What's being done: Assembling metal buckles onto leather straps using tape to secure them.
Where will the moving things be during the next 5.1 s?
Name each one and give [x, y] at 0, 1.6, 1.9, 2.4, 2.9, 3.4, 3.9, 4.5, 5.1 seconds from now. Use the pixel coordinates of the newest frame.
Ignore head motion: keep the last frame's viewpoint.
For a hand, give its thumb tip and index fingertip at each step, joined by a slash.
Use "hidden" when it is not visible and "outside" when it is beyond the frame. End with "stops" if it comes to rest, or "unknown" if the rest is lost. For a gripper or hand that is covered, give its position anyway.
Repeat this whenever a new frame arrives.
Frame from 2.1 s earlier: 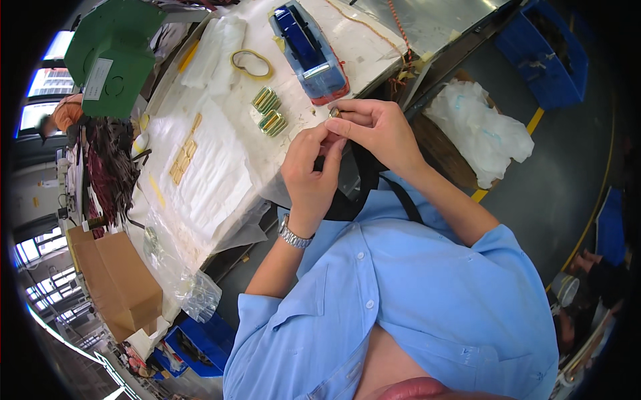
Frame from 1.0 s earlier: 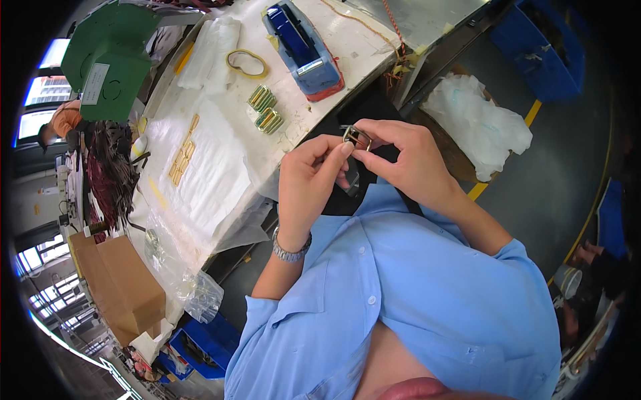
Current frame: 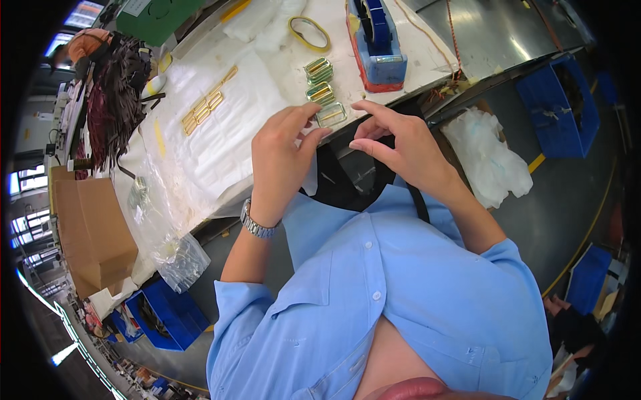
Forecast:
gold metal slide buckle: [330, 115] [322, 92] stops
gold metal slide buckle: hidden hidden hidden [287, 115] [384, 160] [387, 155] [389, 154] [384, 145] [385, 133]
left hand: [326, 131]/[319, 110] [304, 17]/outside [215, 101]/[213, 99] [274, 117]/[280, 112] [383, 162]/[387, 160] [383, 152]/[387, 153] [382, 145]/[387, 145] [379, 141]/[386, 151] [379, 140]/[381, 146]
right hand: [357, 141]/[356, 116] [390, 154]/[391, 157] [392, 159]/[386, 161] [391, 163]/[385, 162] [393, 167]/[384, 159] [400, 159]/[382, 159] [401, 158]/[383, 160] [384, 169]/[386, 155] [382, 146]/[377, 122]

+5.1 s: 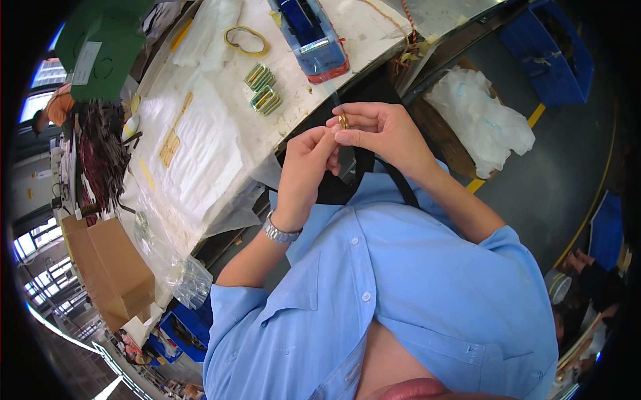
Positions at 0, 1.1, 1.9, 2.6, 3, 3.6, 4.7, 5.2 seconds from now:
gold metal slide buckle: [344, 122] [331, 104] [321, 85] [326, 90] [324, 90] [326, 91] [315, 68] [321, 74]
left hand: [339, 131]/[343, 136] [324, 93]/[326, 106] [330, 116]/[325, 102] [311, 95]/[312, 83] [313, 86]/[314, 76] [319, 99]/[323, 79] [320, 79]/[321, 83] [326, 77]/[330, 90]
right hand: [339, 137]/[334, 112] [334, 121]/[325, 89] [321, 95]/[320, 92] [325, 98]/[318, 87] [326, 102]/[319, 86] [325, 102]/[319, 80] [320, 68]/[318, 81] [330, 91]/[323, 86]

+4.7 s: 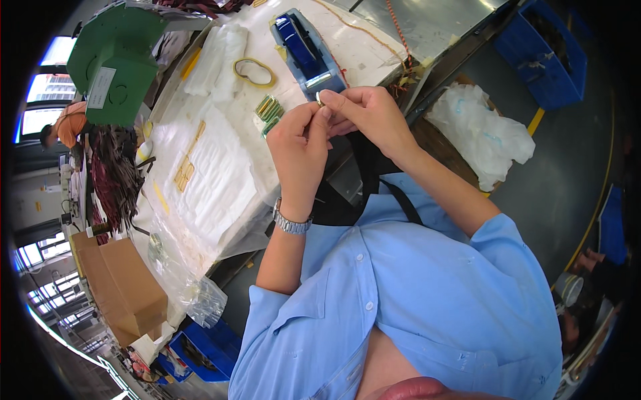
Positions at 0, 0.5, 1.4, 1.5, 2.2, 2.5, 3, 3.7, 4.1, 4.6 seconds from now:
gold metal slide buckle: [320, 99] [326, 104] [351, 184] [350, 184] [291, 143] [275, 126] stops
strip of clear bluish tape: hidden hidden hidden hidden hidden hidden hidden [340, 130] [356, 136] [356, 145]
left hand: [326, 110]/[326, 113] [330, 108]/[335, 119] [337, 172]/[339, 169] [335, 172]/[338, 170] [292, 157]/[279, 141] [276, 133]/[262, 123] [264, 125]/[253, 113] [303, 49]/[297, 28] [299, 52]/[275, 16] [191, 169]/[189, 167]
right hand: [325, 100]/[324, 111] [335, 120]/[328, 115] [351, 174]/[348, 173] [350, 172]/[348, 174] [329, 158]/[322, 152] [346, 149]/[337, 143] [345, 64]/[346, 62] [349, 161]/[354, 161] [365, 165]/[369, 164] [365, 172]/[365, 176]

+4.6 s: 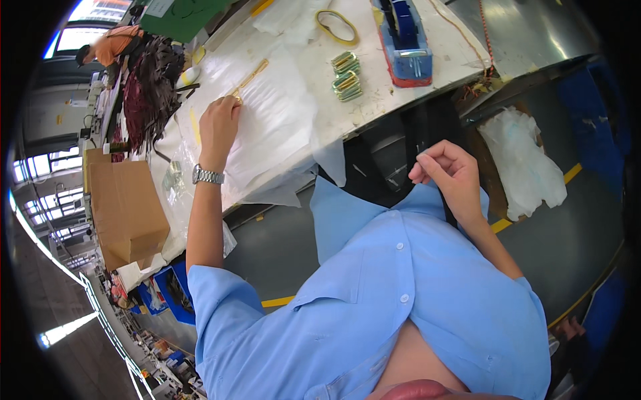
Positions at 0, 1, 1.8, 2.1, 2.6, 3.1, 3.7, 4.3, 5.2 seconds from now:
gold metal slide buckle: hidden [411, 156] [418, 153] [418, 153] [418, 146] [412, 139] [412, 136] [415, 131] [410, 112]
strip of clear bluish tape: [421, 130] [410, 124] [416, 118] [416, 119] [416, 116] [411, 112] [410, 111] [413, 105] hidden
left hand: [236, 106]/[235, 103] [409, 161]/[412, 158] [417, 151]/[420, 150] [411, 143]/[418, 145] [412, 142]/[421, 149] [407, 139]/[410, 147] [405, 139]/[408, 141] [405, 138]/[409, 148] [409, 105]/[408, 113]
right hand: [422, 158]/[421, 163] [422, 167]/[416, 163] [429, 157]/[413, 157] [431, 159]/[415, 156] [424, 163]/[423, 143] [419, 167]/[424, 122] [417, 155]/[418, 106] [414, 144]/[411, 112] [413, 128]/[408, 118]

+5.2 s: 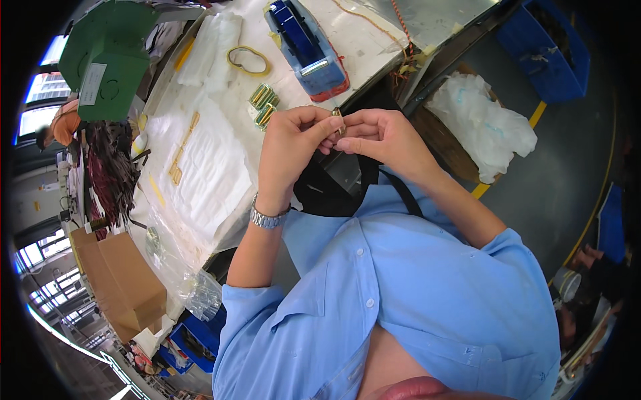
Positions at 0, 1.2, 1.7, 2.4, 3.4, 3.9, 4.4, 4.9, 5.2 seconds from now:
gold metal slide buckle: [338, 122] [332, 99] [322, 94] [348, 111] [268, 113] stops
strip of clear bluish tape: hidden hidden hidden hidden hidden hidden [341, 136] [357, 133] [351, 132]
left hand: [334, 116]/[336, 123] [308, 103]/[305, 97] [326, 108]/[324, 103] [346, 115]/[349, 119] [270, 124]/[257, 113] [296, 47]/[295, 26] [296, 23]/outside [207, 74]/[200, 71] [177, 173]/[176, 172]
right hand: [344, 137]/[339, 127] [333, 106]/[326, 101] [330, 97]/[323, 86] [351, 128]/[347, 114] [356, 118]/[347, 93] [312, 60]/[320, 62] [353, 180]/[357, 181] [366, 168]/[369, 168] [365, 173]/[364, 173]

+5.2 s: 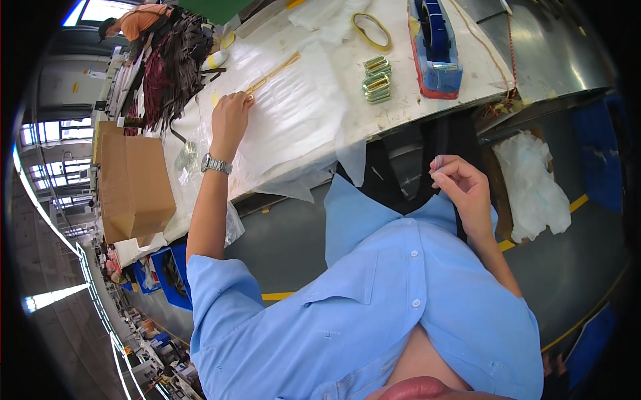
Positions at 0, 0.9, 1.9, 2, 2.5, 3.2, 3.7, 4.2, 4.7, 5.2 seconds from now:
gold metal slide buckle: hidden [407, 162] [431, 166] [433, 166] [431, 166] [431, 163] [427, 158] [427, 148] [431, 137] [432, 122]
strip of clear bluish tape: [441, 135] [432, 145] [435, 131] [437, 132] [435, 131] [433, 131] [431, 130] [430, 120] [433, 119] hidden
left hand: [247, 99]/[245, 98] [394, 156]/[399, 152] [427, 161]/[430, 158] [429, 160]/[431, 158] [427, 157]/[430, 154] [429, 157]/[433, 159] [423, 155]/[432, 161] [421, 146]/[427, 149] [424, 151]/[429, 144] [431, 122]/[427, 128]
right hand: [437, 176]/[436, 177] [435, 177]/[428, 174] [439, 179]/[428, 170] [443, 174]/[429, 170] [442, 169]/[429, 170] [439, 180]/[436, 157] [431, 180]/[445, 137] [424, 166]/[424, 131] [428, 148]/[423, 132] [428, 145]/[421, 133]

